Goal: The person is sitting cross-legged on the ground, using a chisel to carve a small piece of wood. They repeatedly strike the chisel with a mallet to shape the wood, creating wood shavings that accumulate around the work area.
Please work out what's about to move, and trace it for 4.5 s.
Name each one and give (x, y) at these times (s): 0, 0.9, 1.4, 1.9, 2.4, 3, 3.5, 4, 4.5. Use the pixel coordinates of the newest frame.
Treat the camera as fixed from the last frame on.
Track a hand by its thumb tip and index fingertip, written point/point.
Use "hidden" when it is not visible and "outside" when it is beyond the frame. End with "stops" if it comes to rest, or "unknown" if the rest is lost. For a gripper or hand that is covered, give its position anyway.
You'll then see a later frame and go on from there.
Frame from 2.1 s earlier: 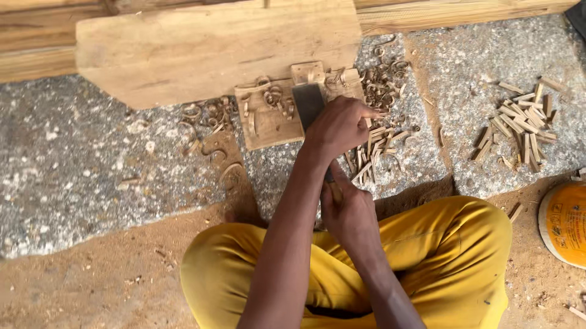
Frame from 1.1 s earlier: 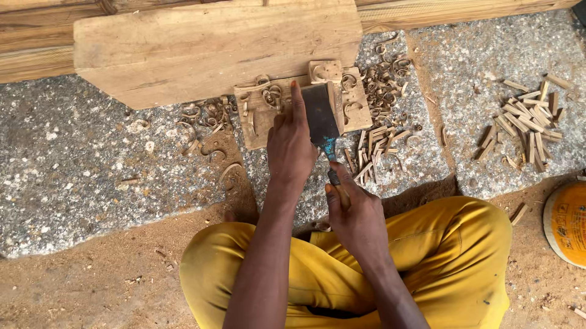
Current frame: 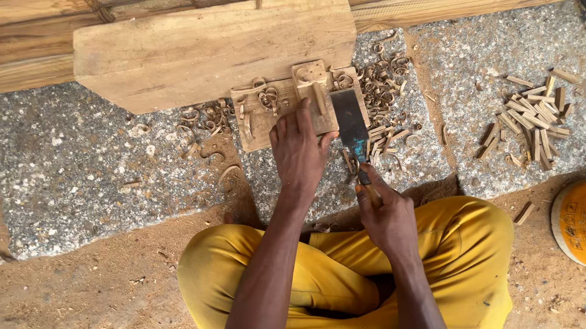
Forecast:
wide chisel with wooden handle: (358, 149) (394, 168) (389, 172) (389, 176) (390, 175) (367, 127) (411, 166) (375, 179) (354, 180)
bunch of curled wood shavings: (267, 96) (264, 80) (262, 73) (236, 87) (225, 98) (215, 110) stops
left hand: (339, 136)/(299, 96) (285, 76)/(283, 66) (296, 104)/(288, 86) (280, 94)/(280, 89) (219, 102)/(205, 83) (333, 117)/(325, 91) (315, 114)/(323, 97) (305, 113)/(314, 99) (299, 121)/(311, 99)
right hand: (358, 189)/(365, 164) (395, 214)/(404, 188) (391, 218)/(398, 191) (390, 217)/(398, 195) (392, 218)/(398, 193) (370, 170)/(376, 143) (403, 210)/(418, 188) (377, 226)/(385, 202) (352, 226)/(364, 192)

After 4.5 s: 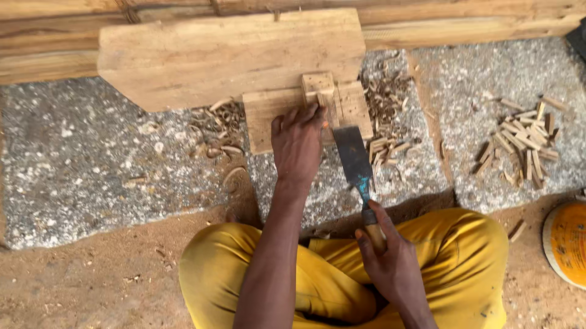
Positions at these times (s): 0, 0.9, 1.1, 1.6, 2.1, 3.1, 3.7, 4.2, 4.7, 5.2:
wide chisel with wooden handle: (362, 187) (376, 186) (369, 187) (367, 188) (369, 188) (368, 186) (368, 185) (368, 186) (358, 181) (351, 179)
left hand: (309, 127)/(322, 107) (311, 125)/(327, 108) (319, 125)/(327, 113) (320, 123)/(328, 111) (315, 122)/(330, 107) (322, 124)/(329, 110) (329, 123)/(328, 112) (324, 128)/(325, 110) (319, 135)/(327, 111) (316, 130)/(326, 113)
right hand: (358, 232)/(371, 200) (376, 231)/(386, 206) (371, 233)/(381, 208) (370, 233)/(378, 207) (371, 233)/(379, 206) (372, 231)/(379, 206) (371, 231)/(379, 205) (372, 232)/(379, 207) (364, 225)/(369, 201) (355, 225)/(362, 199)

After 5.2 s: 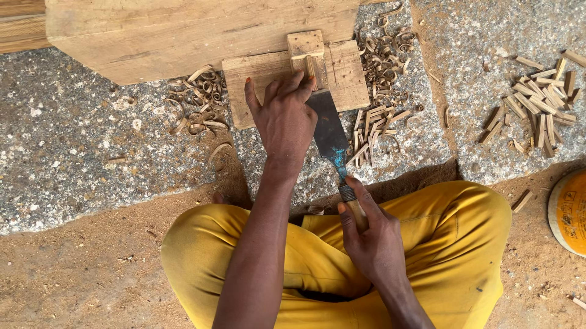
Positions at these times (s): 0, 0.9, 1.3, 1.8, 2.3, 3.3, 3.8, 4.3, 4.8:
wide chisel with wooden handle: (338, 158) (340, 157) (338, 163) (336, 149) (326, 133) (355, 159) (345, 155) (342, 153) (340, 152)
left hand: (301, 104)/(311, 84) (302, 105)/(310, 83) (348, 124)/(360, 115) (381, 143)/(399, 114) (372, 117)/(396, 95) (299, 105)/(299, 74) (307, 104)/(314, 82) stops
right hand: (341, 208)/(349, 180) (345, 199)/(353, 176) (346, 200)/(350, 174) (342, 196)/(350, 171) (329, 174)/(335, 149) (358, 203)/(368, 177) (347, 201)/(357, 175) (344, 197)/(354, 173) (342, 196)/(348, 169)

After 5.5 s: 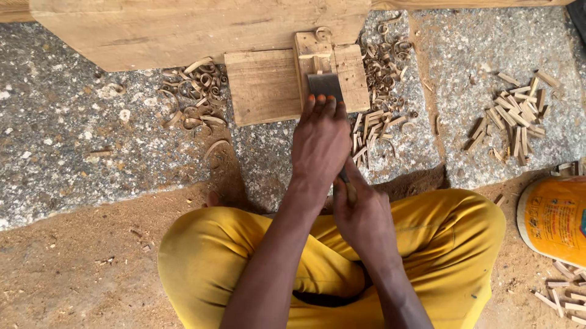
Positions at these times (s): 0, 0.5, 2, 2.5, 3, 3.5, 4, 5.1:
wide chisel with wooden handle: (336, 142) (332, 127) (373, 131) (386, 131) (376, 161) (372, 156) (370, 152) (351, 160)
left hand: (336, 120)/(338, 104) (318, 119)/(325, 98) (310, 96)/(319, 76) (309, 91)/(318, 75) (306, 98)/(323, 78) (310, 89)/(320, 80) (311, 100)/(322, 83) (306, 101)/(323, 78)
right hand: (339, 186)/(346, 155) (331, 164)/(336, 134) (366, 176)/(380, 150) (379, 175)/(392, 151) (385, 193)/(380, 166) (377, 192)/(376, 162) (367, 194)/(372, 164) (354, 209)/(362, 180)

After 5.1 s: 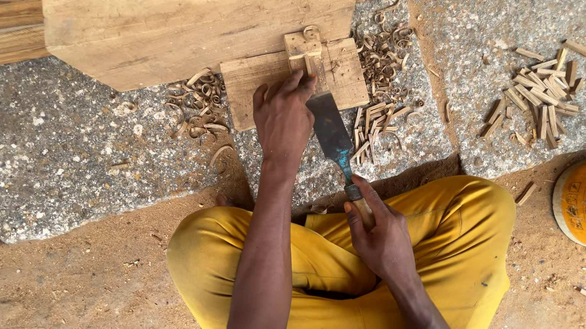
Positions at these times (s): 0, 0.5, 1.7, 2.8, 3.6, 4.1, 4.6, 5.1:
wide chisel with wooden handle: (342, 159) (339, 157) (329, 156) (318, 133) (347, 131) (351, 154) stops
left hand: (298, 104)/(312, 80) (296, 104)/(310, 81) (375, 149)/(409, 134) (362, 111)/(385, 105) (301, 118)/(285, 73) (315, 118)/(302, 71) (306, 101)/(311, 79) (308, 96)/(307, 79)
right hand: (348, 208)/(355, 178) (344, 208)/(352, 177) (334, 205)/(342, 178) (320, 175)/(322, 143) (344, 176)/(354, 148) (353, 200)/(362, 172) stops

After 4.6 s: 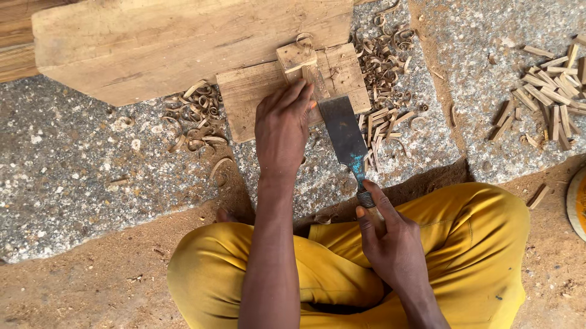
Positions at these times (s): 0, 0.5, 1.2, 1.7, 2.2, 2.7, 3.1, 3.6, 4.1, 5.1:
wide chisel with wooden handle: (356, 164) (357, 165) (348, 164) (342, 161) (340, 161) (329, 133) (325, 124) (370, 129) (355, 167) (340, 153)
left hand: (306, 109)/(310, 87) (308, 105)/(307, 87) (297, 111)/(310, 87) (300, 118)/(309, 86) (315, 129)/(320, 98) (326, 115)/(324, 99) (302, 130)/(304, 89) (308, 123)/(273, 79) (296, 127)/(292, 75) (282, 123)/(311, 83)
right hand: (359, 213)/(366, 182) (359, 213)/(367, 183) (352, 214)/(360, 184) (347, 214)/(354, 183) (346, 212)/(352, 178) (333, 185)/(335, 161) (328, 174)/(334, 141) (358, 179)/(367, 150) (359, 214)/(365, 185) (345, 199)/(347, 167)

